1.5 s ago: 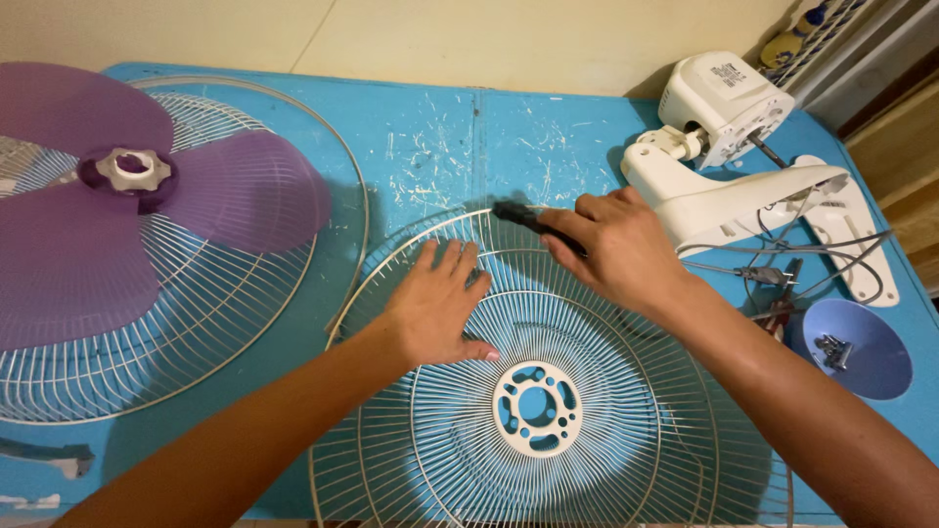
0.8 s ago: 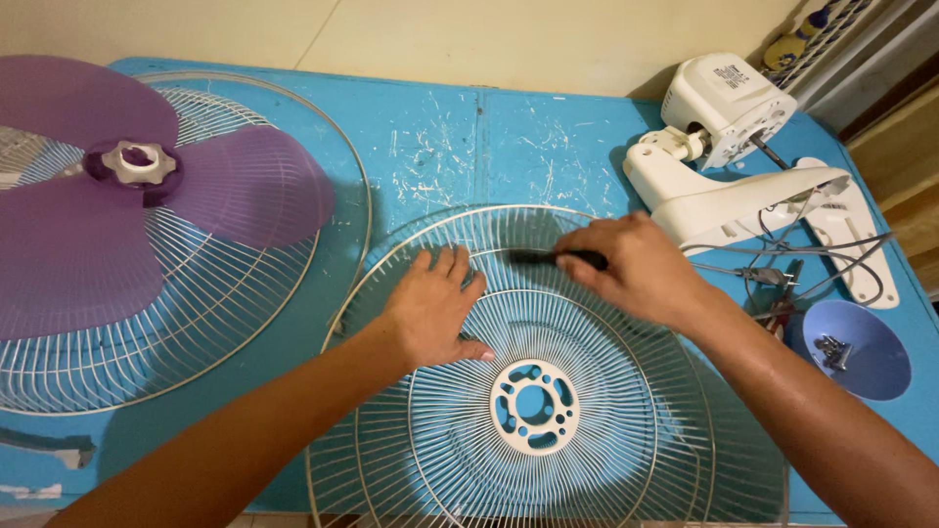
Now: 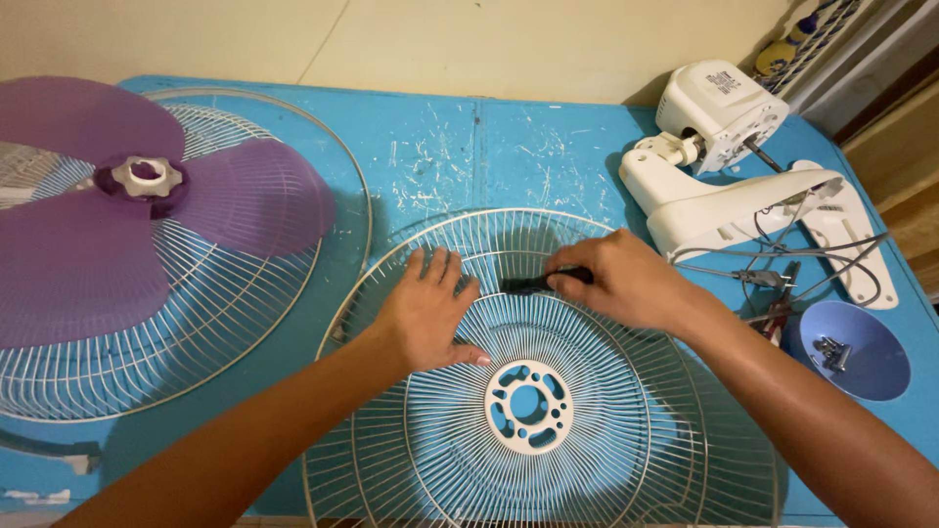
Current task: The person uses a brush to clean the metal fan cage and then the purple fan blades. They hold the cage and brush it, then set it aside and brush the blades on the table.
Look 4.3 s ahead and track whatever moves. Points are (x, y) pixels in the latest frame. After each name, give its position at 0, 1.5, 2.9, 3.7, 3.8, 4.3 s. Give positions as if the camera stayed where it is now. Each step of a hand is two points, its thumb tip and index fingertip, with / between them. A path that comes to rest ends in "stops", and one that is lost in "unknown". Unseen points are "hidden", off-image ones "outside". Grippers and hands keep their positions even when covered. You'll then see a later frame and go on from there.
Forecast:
white wire fan cage with open hub: (528, 406) (553, 380) (514, 393) (522, 387) (528, 383) (529, 379)
black cleaning brush: (543, 282) (532, 255) (520, 234) (515, 221) (514, 233) (524, 254)
left hand: (487, 363)/(467, 276) (495, 362)/(475, 279) (442, 362)/(462, 278) (479, 361)/(464, 276) (484, 362)/(462, 277) (490, 352)/(462, 272)
right hand: (556, 285)/(551, 274) (548, 257)/(544, 246) (534, 239)/(533, 224) (531, 233)/(529, 218) (530, 240)/(527, 224) (540, 251)/(537, 244)

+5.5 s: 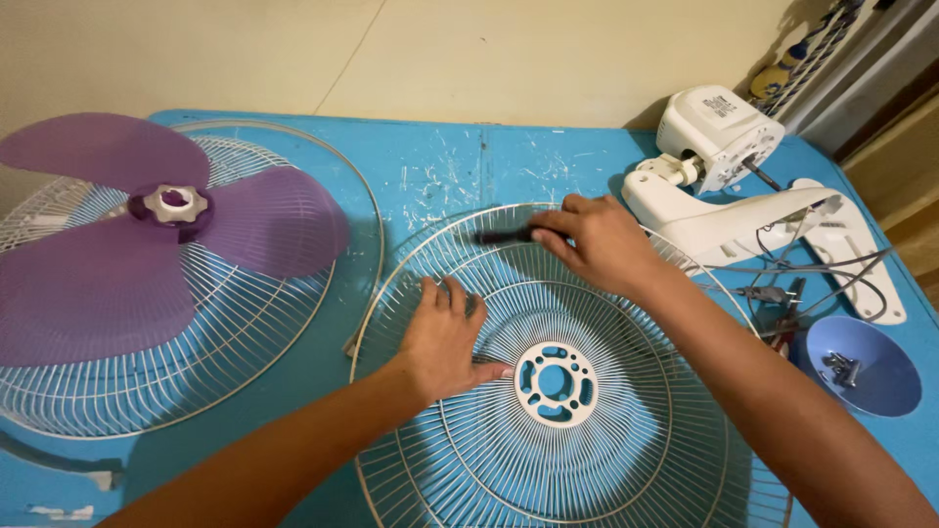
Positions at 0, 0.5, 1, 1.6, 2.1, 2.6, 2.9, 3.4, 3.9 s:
black cleaning brush: (516, 236) (531, 238) (537, 240) (533, 244) (528, 240) (526, 244) (522, 237) (516, 250) (519, 239)
left hand: (507, 373)/(471, 294) (490, 386)/(471, 303) (500, 368)/(471, 287) (508, 364)/(482, 286) stops
right hand: (540, 238)/(539, 224) (552, 235)/(550, 226) (559, 238)/(557, 227) (557, 242)/(553, 232) (549, 238)/(547, 228) (543, 238)/(542, 229) (543, 232)/(538, 221) (535, 242)/(535, 233) (540, 231)/(537, 221)

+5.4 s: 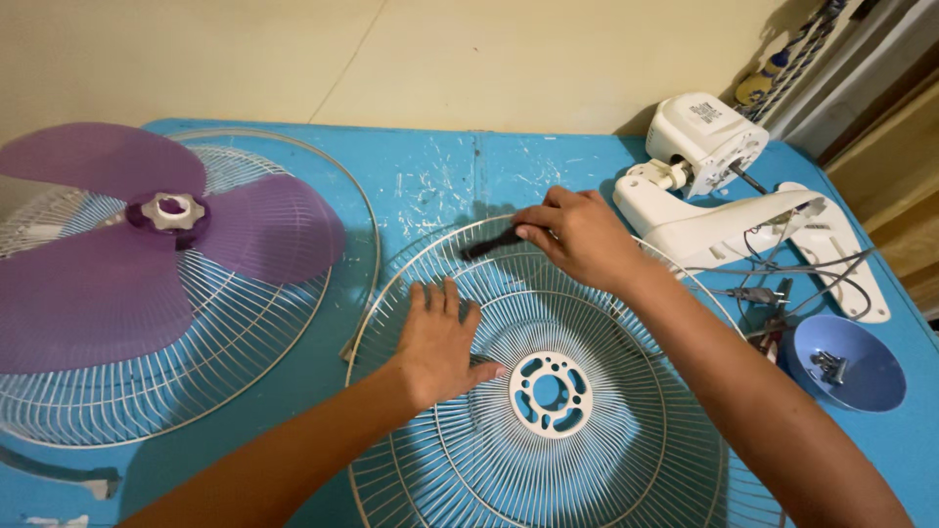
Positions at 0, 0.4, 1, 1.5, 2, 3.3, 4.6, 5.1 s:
white wire fan cage with open hub: (550, 393) (553, 390) (551, 397) (551, 400) (549, 400) (574, 403) (617, 258) (748, 144)
black cleaning brush: (502, 241) (520, 260) (510, 229) (522, 233) (525, 237) (634, 315) (599, 457) (587, 428)
left hand: (500, 371)/(470, 300) (501, 367)/(472, 297) (502, 364)/(473, 292) (503, 363)/(474, 293) (501, 365)/(471, 293) (477, 415)/(471, 329) (293, 304)/(306, 288) (407, 199)/(420, 187)
right hand: (523, 235)/(519, 224) (536, 247)/(536, 242) (531, 225)/(530, 214) (545, 229)/(544, 221) (546, 230)/(549, 222) (668, 342)/(664, 318) (646, 508)/(651, 469) (858, 406)/(834, 337)

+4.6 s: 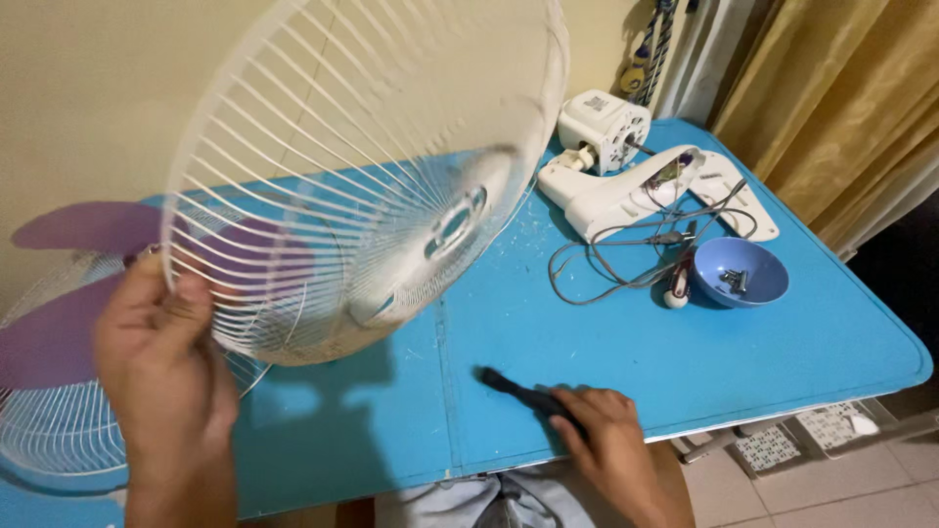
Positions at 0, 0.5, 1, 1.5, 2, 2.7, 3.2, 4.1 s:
white wire fan cage with open hub: (411, 191) (517, 106) (603, 77) (626, 80) (653, 160) (640, 188) (635, 177) (640, 174)
black cleaning brush: (533, 399) (519, 377) (519, 377) (519, 377) hidden hidden hidden hidden
small blue bowl of screws: (741, 273) (741, 273) (741, 273) (739, 268) (808, 342) (532, 171) (449, 127) (457, 138)
left hand: (193, 271)/(202, 258) (288, 195)/(295, 184) (435, 117)/(443, 107) (463, 134)/(472, 128) (511, 182)/(518, 175) (507, 203)/(512, 207) (508, 204)/(517, 204) (516, 199)/(525, 200)
right hand: (557, 417)/(558, 386) (678, 287)/(668, 245) (704, 191)/(738, 168) (776, 266)/(786, 249) (855, 342)/(851, 336) (572, 160)/(569, 135) (468, 117)/(467, 126) (502, 164)/(501, 163)

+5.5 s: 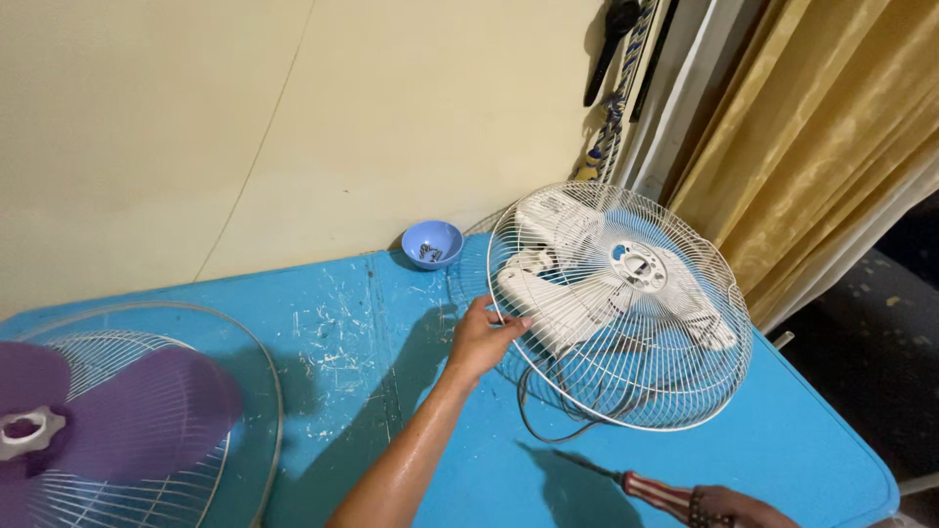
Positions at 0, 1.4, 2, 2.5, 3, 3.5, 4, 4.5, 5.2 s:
white wire fan cage with open hub: (628, 290) (619, 301) (619, 301) (619, 301) (618, 305) (624, 303) (611, 316) stops
screwdriver with flag-patterned handle: (646, 490) (402, 299) (416, 290) stops
purple three-blade fan propeller: (32, 443) (32, 443) (32, 443) (32, 443) (32, 443) (32, 443) (32, 443) (32, 443) (12, 428)
white plastic lock nut: (23, 430) (23, 430) (23, 430) (23, 430) (23, 430) (23, 430) (23, 430) (23, 430) (17, 406)
left hand: (527, 322)/(495, 297) (382, 311)/(374, 294) (388, 297)/(391, 291) (454, 321)/(451, 308) (488, 321)/(488, 315) (478, 362)/(473, 346) outside/(441, 497) outside outside
right hand: (685, 510)/(671, 494) (428, 303)/(422, 287) (423, 318)/(426, 288) (478, 379)/(472, 342) (519, 378)/(516, 342) (521, 388)/(518, 352) outside/(481, 521) outside outside

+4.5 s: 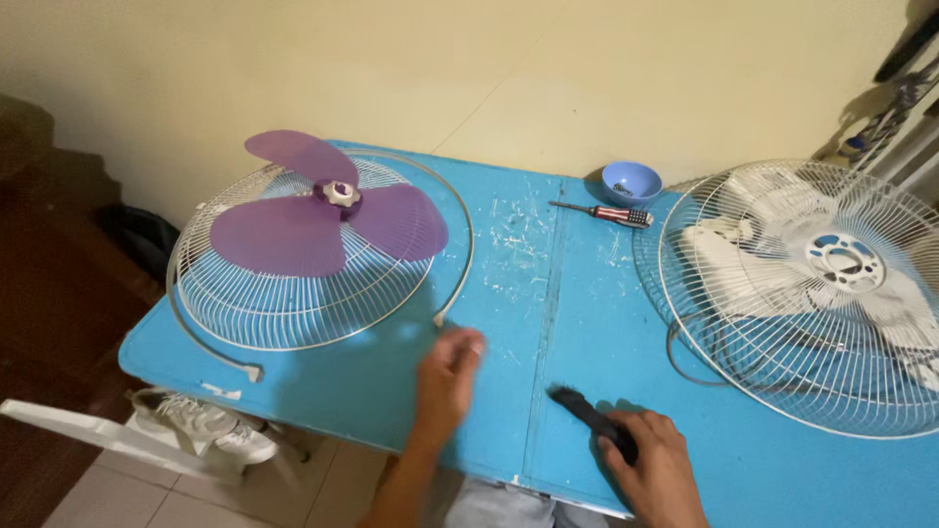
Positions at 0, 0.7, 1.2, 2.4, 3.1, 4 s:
black cleaning brush: (591, 418) (593, 415) (594, 416) (660, 400) (703, 432) (703, 432)
purple three-blade fan propeller: (337, 202) (346, 193) (345, 196) (520, 303) (566, 328) (609, 304)
white plastic lock nut: (340, 192) (349, 183) (348, 187) (526, 296) (580, 323) (635, 294)
left hand: (476, 348)/(478, 339) (310, 233)/(311, 235) (273, 228)/(276, 221) (419, 352)/(434, 334) (485, 399)/(495, 366) (534, 373)/(525, 332)
right hand: (604, 442)/(612, 412) (603, 436)/(612, 410) (603, 435)/(612, 409) (672, 404)/(686, 377) (568, 337)/(581, 300) (630, 306)/(654, 284)

